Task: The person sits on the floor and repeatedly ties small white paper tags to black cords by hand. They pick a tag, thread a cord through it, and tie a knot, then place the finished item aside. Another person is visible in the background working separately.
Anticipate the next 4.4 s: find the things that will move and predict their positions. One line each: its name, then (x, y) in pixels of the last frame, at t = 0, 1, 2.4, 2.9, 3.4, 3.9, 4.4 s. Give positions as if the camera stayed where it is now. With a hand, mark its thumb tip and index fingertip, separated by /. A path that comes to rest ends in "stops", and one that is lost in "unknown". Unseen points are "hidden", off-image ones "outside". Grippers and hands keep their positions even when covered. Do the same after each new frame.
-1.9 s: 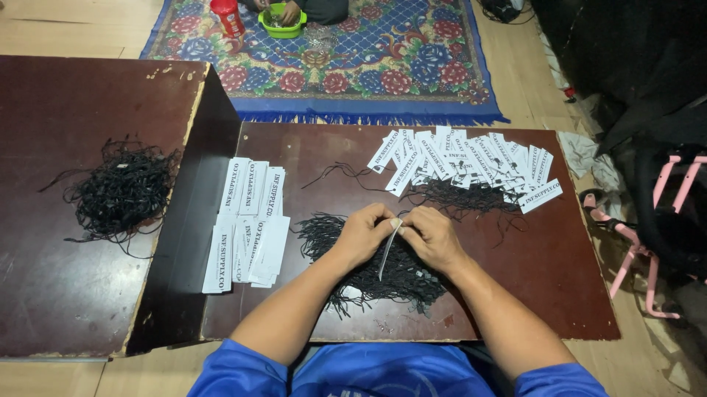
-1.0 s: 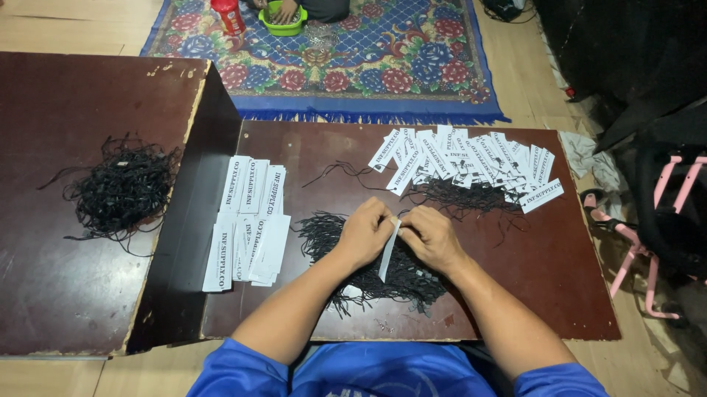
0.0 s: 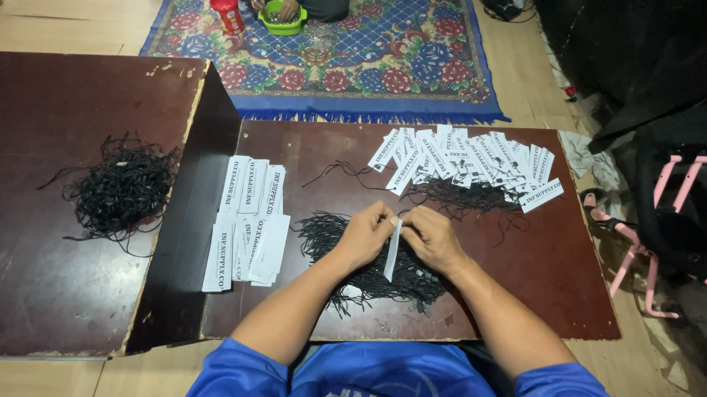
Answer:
white printed paper tag: (393, 249) (388, 247) (386, 218) (392, 206) (401, 196) (411, 184) (455, 159)
thin black cord: (402, 213) (397, 217) (397, 225) (396, 224) (391, 209) (404, 210) (454, 199)
left hand: (393, 219)/(392, 225) (388, 213)/(389, 218) (392, 230)/(390, 219) (380, 205)/(381, 209) (364, 192)/(361, 195) (379, 214)/(374, 217) (383, 217)/(377, 217)
right hand: (400, 226)/(400, 227) (398, 228)/(399, 221) (410, 218)/(410, 220) (414, 212)/(414, 216) (417, 206)/(418, 210) (425, 201)/(423, 205) (472, 183)/(471, 181)

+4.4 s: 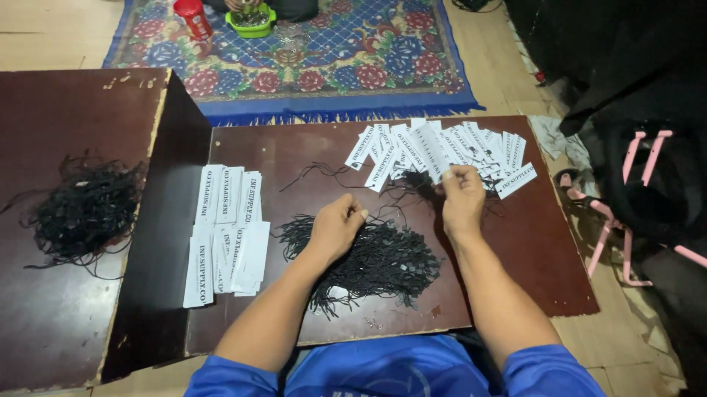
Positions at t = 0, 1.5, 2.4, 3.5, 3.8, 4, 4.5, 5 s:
thin black cord: hidden (378, 215) (385, 214) (382, 200) (381, 196) (382, 195) (384, 219) (385, 208)
left hand: (364, 215)/(358, 216) (365, 216)/(368, 204) (381, 228)/(382, 203) (352, 197)/(353, 201) (337, 190)/(340, 193) (335, 189)/(338, 192) (384, 228)/(382, 201) (368, 212)/(366, 215)
right hand: (449, 175)/(448, 172) (393, 219)/(394, 216) (393, 214)/(389, 212) (412, 196)/(408, 194) (418, 193)/(414, 190) (423, 191)/(420, 186) (392, 218)/(389, 215) (407, 201)/(404, 198)

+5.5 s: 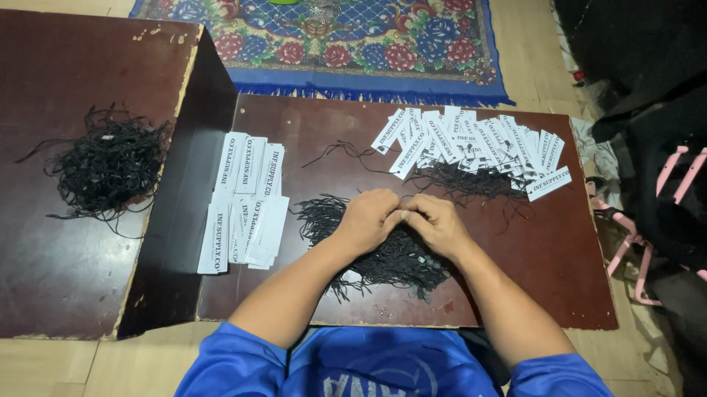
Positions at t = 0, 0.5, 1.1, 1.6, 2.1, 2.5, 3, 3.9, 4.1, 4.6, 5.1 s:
left hand: (405, 213)/(393, 214) (396, 205)/(391, 204) (394, 204)/(391, 201) (401, 208)/(397, 208) (391, 197)/(386, 198) (403, 213)/(398, 213) (399, 207)/(393, 205) (397, 204)/(394, 204) (395, 202)/(390, 202) (405, 212)/(397, 217) (406, 209)/(394, 221)
right hand: (403, 212)/(403, 216) (411, 204)/(408, 206) (423, 197)/(418, 199) (408, 208)/(405, 213) (421, 195)/(418, 198) (401, 217)/(398, 206) (412, 207)/(405, 208) (412, 206)/(407, 206) (412, 205)/(407, 204) (404, 213)/(400, 210) (403, 214)/(402, 217)

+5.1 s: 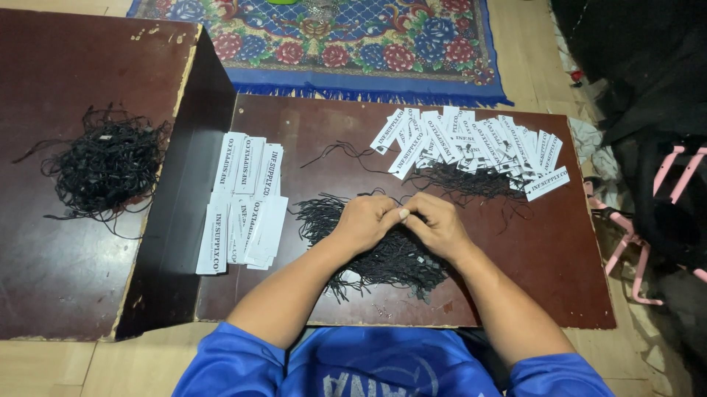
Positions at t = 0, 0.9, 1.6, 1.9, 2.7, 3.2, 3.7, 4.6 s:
white printed paper tag: hidden (244, 161) (244, 161) (252, 156) (251, 150) (257, 137) (381, 180) (390, 188)
left hand: (405, 210)/(393, 221) (302, 155)/(293, 146) (270, 195)/(258, 181) (259, 173)/(239, 168) (248, 159)/(243, 160) (252, 147)/(248, 152) (364, 180)/(372, 170) (371, 178)/(372, 155)
right hand: (402, 215)/(401, 217) (415, 201)/(414, 205) (416, 198)/(416, 201) (414, 198)/(415, 203) (416, 198)/(416, 201) (415, 198)/(415, 202) (415, 196)/(416, 199) (410, 201)/(407, 202)

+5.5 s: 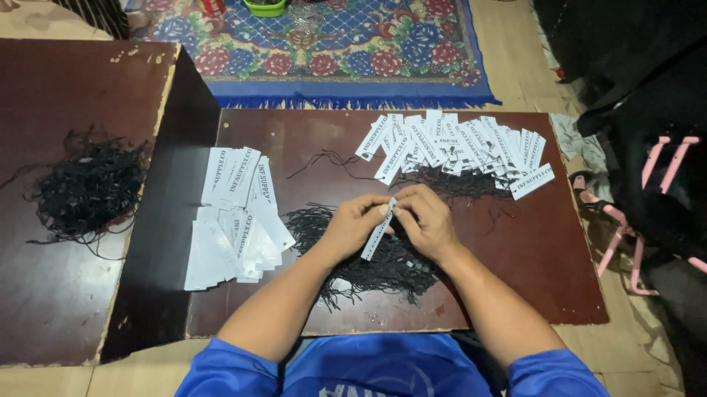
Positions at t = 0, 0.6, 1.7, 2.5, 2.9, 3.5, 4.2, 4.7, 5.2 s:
white printed paper tag: (379, 229) (377, 233) (378, 237) (377, 242) (384, 242) (390, 240) stops
left hand: (388, 210)/(396, 202) (386, 209)/(393, 204) (387, 210)/(391, 208) (386, 210)/(383, 214) stops

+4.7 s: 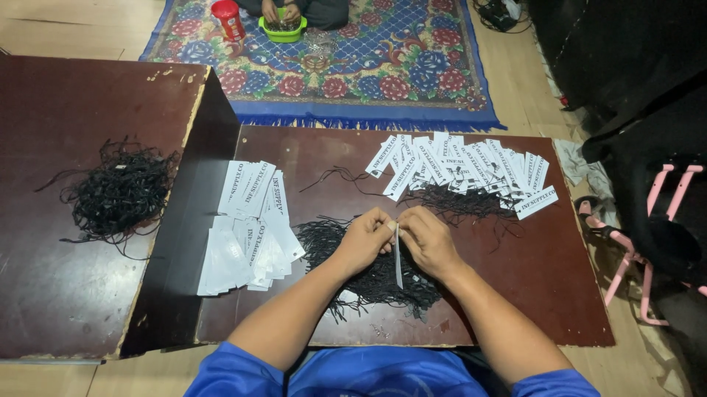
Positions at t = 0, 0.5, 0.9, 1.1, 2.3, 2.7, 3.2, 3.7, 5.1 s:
white printed paper tag: (398, 256) (400, 256) (401, 257) (402, 257) (382, 255) stops

